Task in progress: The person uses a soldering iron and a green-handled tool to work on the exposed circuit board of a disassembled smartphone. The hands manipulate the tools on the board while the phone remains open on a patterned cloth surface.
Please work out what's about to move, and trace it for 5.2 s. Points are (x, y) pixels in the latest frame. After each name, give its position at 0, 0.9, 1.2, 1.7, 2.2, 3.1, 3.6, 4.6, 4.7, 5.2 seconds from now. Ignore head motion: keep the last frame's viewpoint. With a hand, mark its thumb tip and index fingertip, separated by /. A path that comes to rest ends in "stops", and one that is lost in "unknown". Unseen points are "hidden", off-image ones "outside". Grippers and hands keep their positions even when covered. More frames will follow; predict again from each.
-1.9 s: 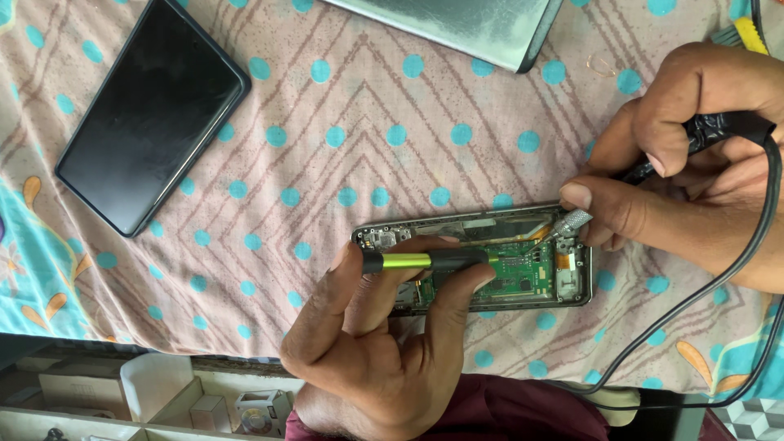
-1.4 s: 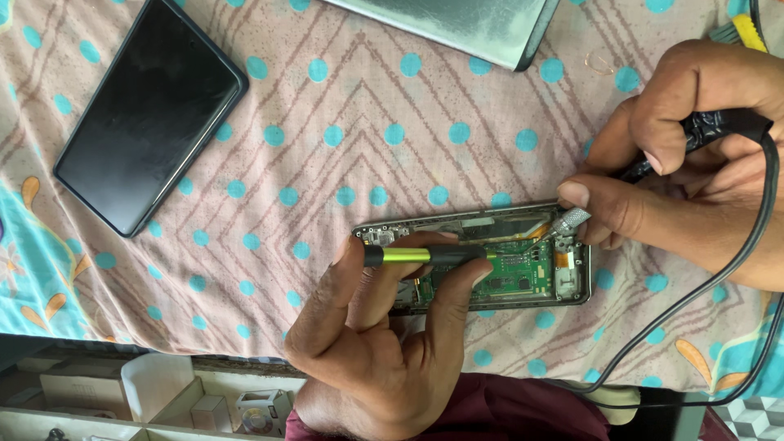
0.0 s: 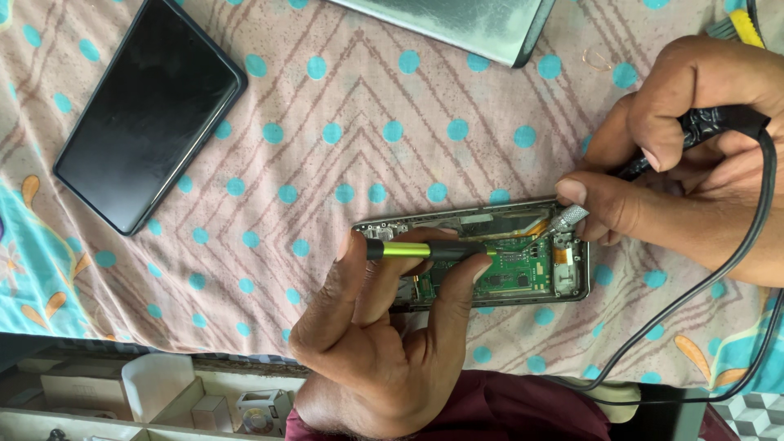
corded soldering iron with black taped handle: (639, 165) (635, 261) (639, 177) (649, 166) (640, 172) (642, 171) (638, 172) (643, 181) (643, 186) (644, 178)
left hand: (482, 262)/(394, 252) (483, 264)/(393, 255) (480, 261)/(390, 250) (483, 263)/(389, 252) (480, 265)/(376, 254) (481, 263)/(381, 251) (478, 263)/(368, 249) stops
right hand: (581, 174)/(642, 148) (578, 284)/(650, 286) (598, 182)/(659, 167) (587, 173)/(637, 146) (586, 182)/(644, 152) (584, 180)/(640, 153) (589, 180)/(647, 156) (579, 185)/(628, 165) (585, 193)/(648, 176) (596, 178)/(651, 165)

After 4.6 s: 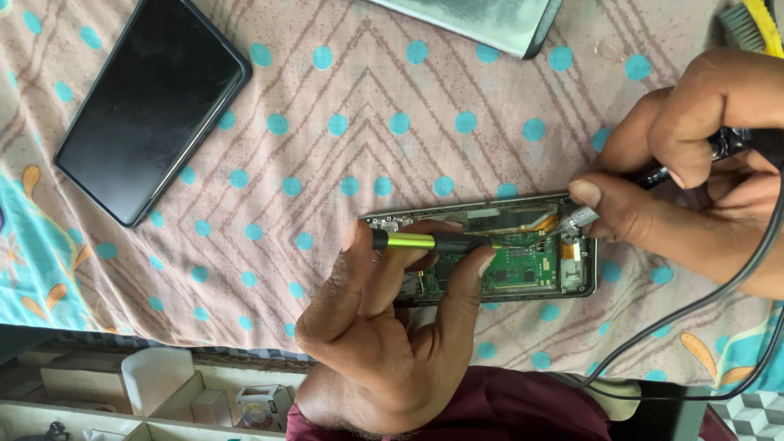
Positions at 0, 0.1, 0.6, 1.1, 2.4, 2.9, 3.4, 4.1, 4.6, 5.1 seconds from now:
corded soldering iron with black taped handle: (655, 176) (656, 181) (657, 173) (661, 163) (663, 160) (662, 165) (662, 166) (660, 176) (660, 221) (654, 231)
left hand: (485, 254)/(376, 245) (489, 260)/(374, 247) (486, 257)/(374, 244) (488, 258)/(372, 245) (487, 259)/(347, 254) (489, 261)/(344, 256) (490, 263)/(353, 252) (487, 260)/(358, 251) (488, 266)/(361, 260) (484, 262)/(354, 250)
right hand: (589, 181)/(640, 160) (595, 188)/(662, 171) (606, 173)/(665, 159) (593, 168)/(644, 147) (591, 172)/(621, 173) (597, 169)/(653, 141) (594, 168)/(652, 146) (593, 173)/(650, 153) (600, 213)/(662, 216) (602, 234)/(669, 239)

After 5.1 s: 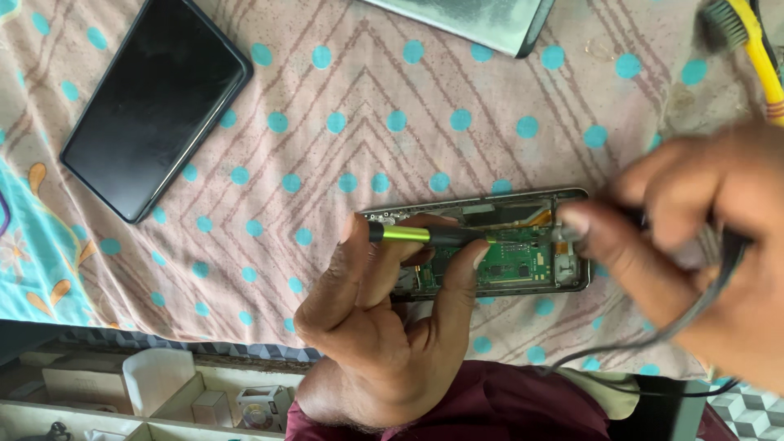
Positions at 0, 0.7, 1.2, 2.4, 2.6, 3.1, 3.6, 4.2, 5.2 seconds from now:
corded soldering iron with black taped handle: (643, 220) (622, 289) (677, 111) (648, 146) (638, 157) (630, 165) (632, 166) (646, 197) (640, 193)
left hand: (478, 253)/(351, 238) (478, 252)/(347, 235) (470, 247)/(393, 237) (475, 252)/(349, 221) (475, 247)/(344, 217) (474, 248)/(376, 221) (474, 250)/(376, 224) (474, 245)/(390, 222) (468, 246)/(360, 224)
right hand: (593, 225)/(657, 228) (570, 309)/(587, 304) (612, 117)/(669, 79) (592, 154)/(632, 116) (583, 166)/(627, 125) (588, 175)/(627, 140) (578, 176)/(618, 146) (600, 199)/(638, 184) (592, 196)/(644, 182)

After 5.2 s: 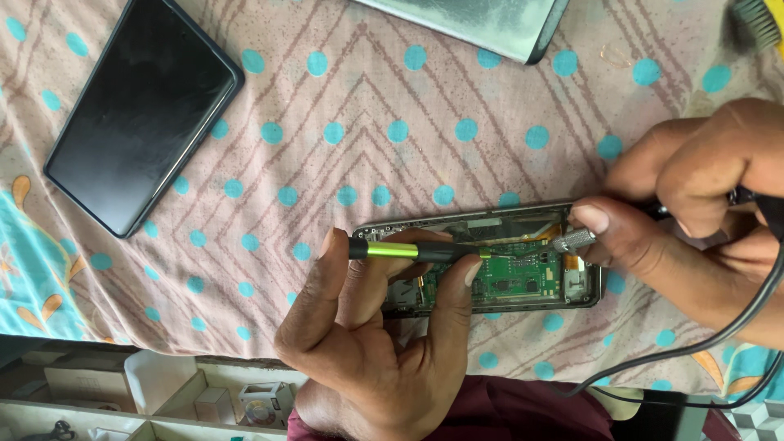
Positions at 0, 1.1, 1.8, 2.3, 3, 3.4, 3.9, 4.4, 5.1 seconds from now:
corded soldering iron with black taped handle: (657, 211) (656, 200) (661, 204) (656, 243) (667, 218) (667, 211) (658, 222) (658, 230) (656, 242)
left hand: (469, 267)/(352, 247) (463, 267)/(336, 259) (473, 269)/(347, 250) (474, 269)/(382, 251) (474, 267)/(354, 251) (474, 265)/(382, 246) (471, 267)/(387, 247) (473, 268)/(391, 252) (474, 266)/(382, 246)
right hand: (604, 211)/(662, 199) (606, 197)/(669, 187) (610, 201)/(671, 193) (601, 246)/(659, 248) (611, 216)/(669, 195) (610, 203)/(665, 180) (608, 221)/(659, 202) (593, 233)/(648, 256) (590, 241)/(694, 287)

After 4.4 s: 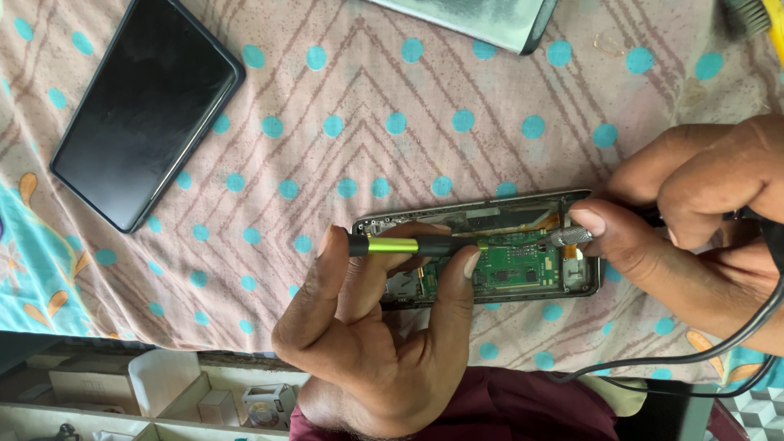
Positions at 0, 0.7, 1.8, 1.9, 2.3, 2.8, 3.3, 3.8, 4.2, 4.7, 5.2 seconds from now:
corded soldering iron with black taped handle: (654, 218) (652, 229) (649, 236) (648, 236) (646, 240) (651, 236) (647, 235) (642, 239) (645, 244) (636, 252) (629, 256)
left hand: (470, 258)/(387, 242) (471, 256)/(378, 237) (469, 257)/(376, 233) (468, 259)/(378, 236) (471, 258)/(370, 234) (476, 264)/(402, 239) (475, 265)/(399, 239) (471, 263)/(388, 238) (469, 264)/(389, 243) (470, 261)/(390, 234) (465, 264)/(332, 242)
right hand: (589, 222)/(644, 244) (586, 230)/(690, 273) (581, 244)/(668, 282) (585, 247)/(679, 286) (585, 252)/(676, 290) (591, 248)/(694, 286) (589, 246)/(686, 282) (583, 250)/(676, 290) (579, 254)/(667, 287) (585, 255)/(667, 288) (581, 249)/(657, 283)

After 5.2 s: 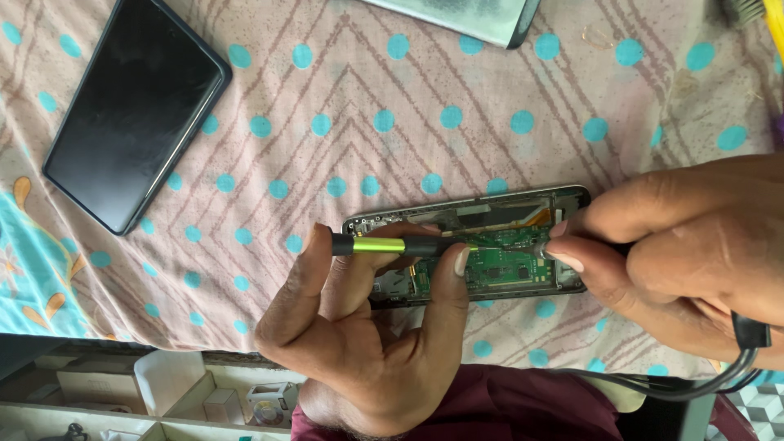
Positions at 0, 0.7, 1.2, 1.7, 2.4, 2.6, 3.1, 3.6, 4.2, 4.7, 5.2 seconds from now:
corded soldering iron with black taped handle: (626, 250) (626, 251) (634, 252) (641, 251) (645, 246) (643, 247) (637, 242) (651, 197) (630, 265) (639, 324) (639, 283)
left hand: (458, 260)/(322, 241) (455, 259)/(335, 238) (458, 263)/(364, 243) (463, 259)/(341, 240) (462, 261)/(361, 239) (463, 260)/(366, 234) (463, 257)/(364, 236) (463, 257)/(330, 240) (463, 254)/(355, 233) (460, 255)/(328, 239) (464, 257)/(312, 244)
right hand: (577, 244)/(655, 277) (578, 242)/(646, 273) (579, 241)/(647, 272) (581, 241)/(645, 269) (583, 241)/(642, 269) (582, 241)/(641, 265) (584, 245)/(642, 269) (605, 203)/(664, 177) (560, 304)/(590, 295) (555, 339)/(617, 348) (575, 314)/(614, 314)

